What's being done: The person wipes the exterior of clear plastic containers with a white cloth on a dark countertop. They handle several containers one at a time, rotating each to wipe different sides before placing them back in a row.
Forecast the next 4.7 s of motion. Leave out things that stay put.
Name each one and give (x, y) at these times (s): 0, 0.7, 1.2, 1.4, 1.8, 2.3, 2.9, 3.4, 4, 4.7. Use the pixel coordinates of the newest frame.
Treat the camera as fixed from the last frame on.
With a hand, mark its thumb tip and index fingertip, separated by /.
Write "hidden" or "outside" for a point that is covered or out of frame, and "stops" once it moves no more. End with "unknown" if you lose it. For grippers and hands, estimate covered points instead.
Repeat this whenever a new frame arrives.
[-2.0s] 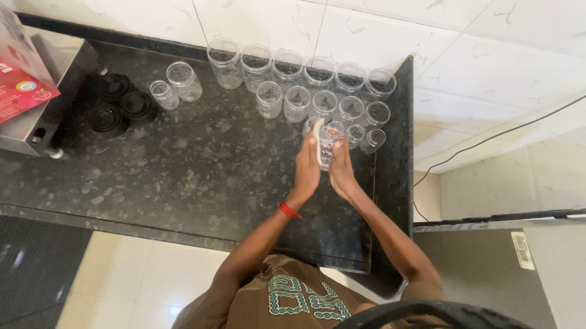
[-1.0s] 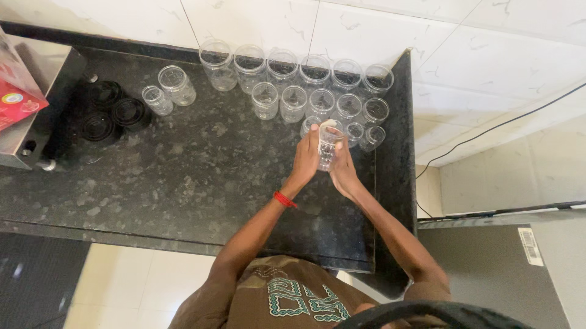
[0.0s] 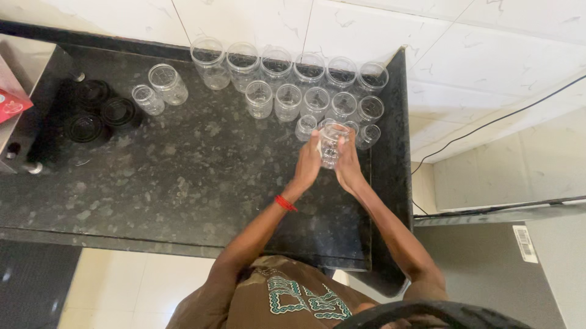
small clear plastic jar: (331, 146) (328, 142) (324, 148) (331, 154) (327, 166) (326, 170) (321, 157) (326, 159) (325, 160) (329, 154)
white cloth: (319, 143) (314, 152) (308, 142) (311, 155) (311, 176) (319, 183) (315, 161) (322, 171) (319, 164) (321, 150)
left hand: (315, 134)/(325, 136) (313, 147)/(319, 141) (307, 153)/(310, 140) (315, 170)/(318, 148) (298, 185)/(317, 177) (313, 197)/(325, 186) (309, 180)/(318, 171) (327, 179)/(330, 169) (319, 179)/(326, 172) (307, 171)/(304, 170)
right hand: (343, 137)/(335, 129) (337, 136)/(330, 127) (329, 140)/(324, 131) (340, 131)/(332, 137) (334, 143)/(327, 150) (337, 144)/(330, 152) (331, 136)/(318, 150) (336, 140)/(329, 144) (333, 140)/(327, 146) (365, 122)/(327, 142)

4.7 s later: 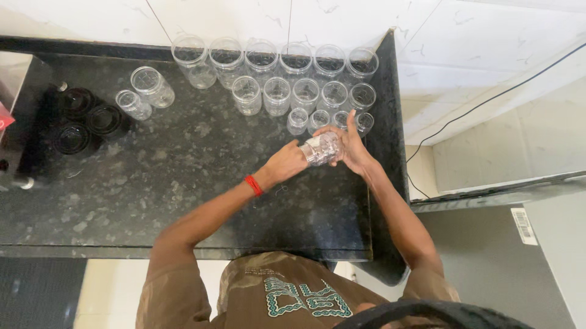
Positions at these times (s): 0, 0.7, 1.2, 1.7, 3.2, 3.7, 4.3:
white cloth: (313, 145) (316, 149) (313, 147) (309, 153) (311, 149) (319, 159) (316, 145)
left hand: (300, 168)/(297, 166) (328, 170)/(331, 155) (307, 167)/(313, 159) (304, 172)/(313, 165) (306, 165)/(316, 157) (322, 170)/(321, 163) (323, 169)/(327, 161)
right hand: (355, 114)/(318, 137) (337, 122)/(325, 136) (329, 124)/(317, 139) (324, 135)/(315, 142) (331, 127)/(313, 140) (331, 128)/(320, 135) (339, 122)/(316, 132)

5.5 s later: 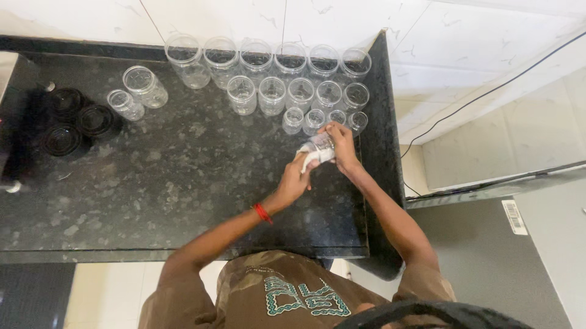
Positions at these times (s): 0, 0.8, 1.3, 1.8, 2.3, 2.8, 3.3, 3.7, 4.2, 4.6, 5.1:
small clear plastic jar: (317, 150) (312, 154) (314, 152) (320, 142) (317, 144) (313, 144) (314, 143) (314, 136) (311, 135) (305, 142) (264, 133)
white cloth: (311, 158) (304, 165) (310, 160) (312, 143) (318, 151) (310, 149) (311, 149) (309, 139) (306, 137) (300, 144) (254, 136)
left hand: (313, 162)/(314, 155) (320, 176)/(316, 166) (315, 173)/(320, 164) (312, 166)/(328, 150) (324, 163)/(326, 149) (309, 156)/(315, 145) (309, 154)/(308, 148) (303, 132)/(310, 132) (294, 130)/(303, 132) (298, 144)/(299, 138) (258, 138)/(258, 130)
right hand: (328, 125)/(320, 131) (321, 132)/(312, 140) (323, 129)/(314, 137) (342, 121)/(319, 121) (329, 121)/(317, 128) (329, 124)/(317, 129) (333, 125)/(320, 130) (323, 141)/(325, 131) (310, 140)/(324, 126) (316, 125)/(310, 133) (316, 144)/(318, 128)

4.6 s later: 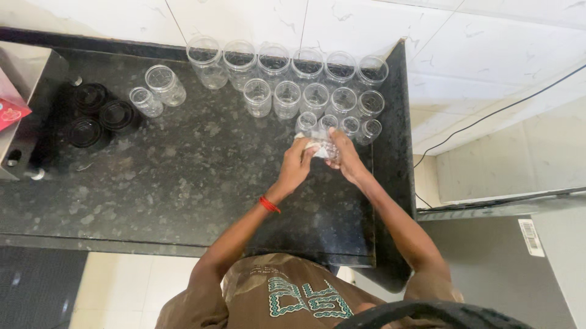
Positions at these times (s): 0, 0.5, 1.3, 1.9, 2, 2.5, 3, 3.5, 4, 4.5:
small clear plastic jar: (320, 145) (278, 135) (282, 125) stops
large clear plastic jar: (208, 63) (208, 63) (208, 63) (208, 63) (208, 63) (198, 65) (226, 129) (295, 156) (324, 131) (318, 135)
white cloth: (314, 147) (269, 136) (273, 117) (191, 109) (184, 101) (197, 83) (232, 109) (283, 146) (259, 144) (267, 141)
left hand: (312, 147)/(313, 141) (272, 139)/(273, 131) (275, 132)/(282, 120) (195, 107)/(184, 102) (189, 99)/(178, 89) (192, 72)/(189, 64) (204, 135)/(217, 124) (281, 149)/(295, 131) (247, 136)/(253, 133) (257, 136)/(261, 130)
right hand: (332, 129)/(325, 137) (330, 149)/(333, 132) (333, 158)/(336, 148) (332, 158)/(336, 150) (330, 159)/(335, 151) (332, 165)/(336, 157) (302, 167)/(302, 154) (300, 176)/(301, 168) (345, 120)/(333, 129) (339, 126)/(325, 128)

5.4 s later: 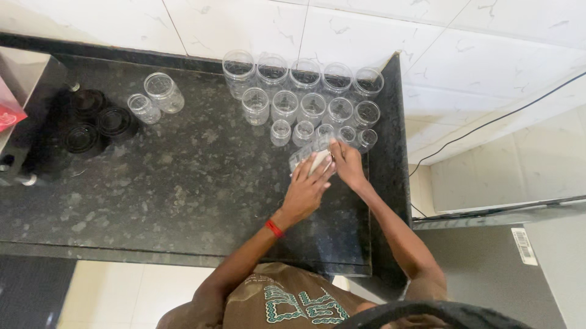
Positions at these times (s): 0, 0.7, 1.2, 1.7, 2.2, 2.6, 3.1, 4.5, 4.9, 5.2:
large clear plastic jar: (314, 157) (319, 155) (336, 149) (332, 152) (336, 143) (338, 146) (339, 142) (333, 147) (329, 150) (332, 146)
white cloth: (319, 163) (304, 150) (326, 155) (325, 143) (325, 147) (335, 155) (337, 160) (327, 138) (319, 139) (332, 163)
left hand: (329, 186)/(334, 166) (298, 135)/(311, 135) (338, 159)/(316, 125) (331, 152)/(317, 124) (327, 153)/(326, 127) (339, 163)/(344, 140) (344, 173)/(351, 148) (330, 147)/(332, 124) (320, 144)/(324, 122) (338, 174)/(346, 154)
right hand: (333, 141)/(332, 149) (347, 134)/(328, 131) (337, 135)/(349, 114) (331, 133)/(342, 117) (351, 124)/(349, 112) (355, 126)/(346, 116) (357, 125)/(347, 114) (343, 130)/(338, 119) (344, 132)/(332, 124) (349, 130)/(341, 119)

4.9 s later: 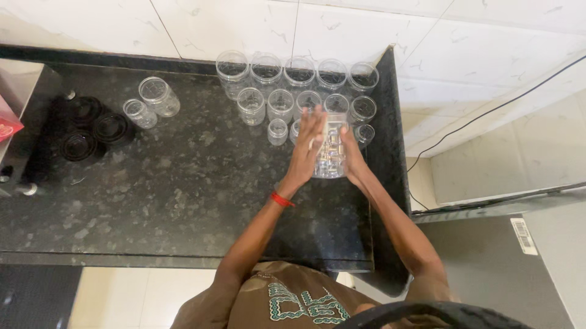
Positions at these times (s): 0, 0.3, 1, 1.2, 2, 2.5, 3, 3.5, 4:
white cloth: (320, 134) (334, 158) (317, 135) (328, 156) (327, 161) (325, 144) (307, 129) (302, 120) (302, 113)
left hand: (321, 140)/(324, 117) (340, 169)/(348, 149) (313, 141)/(311, 117) (325, 162)/(329, 137) (335, 167)/(330, 140) (330, 155)/(321, 124) (308, 136)/(295, 111) (299, 124)/(294, 103) (301, 122)/(295, 102)
right hand: (344, 127)/(333, 120) (350, 124)/(342, 114) (347, 127)/(326, 125) (351, 126)/(330, 125) (348, 122)/(338, 116) (339, 130)/(336, 120) (332, 134)/(335, 119) (340, 131)/(326, 122) (345, 130)/(321, 128)

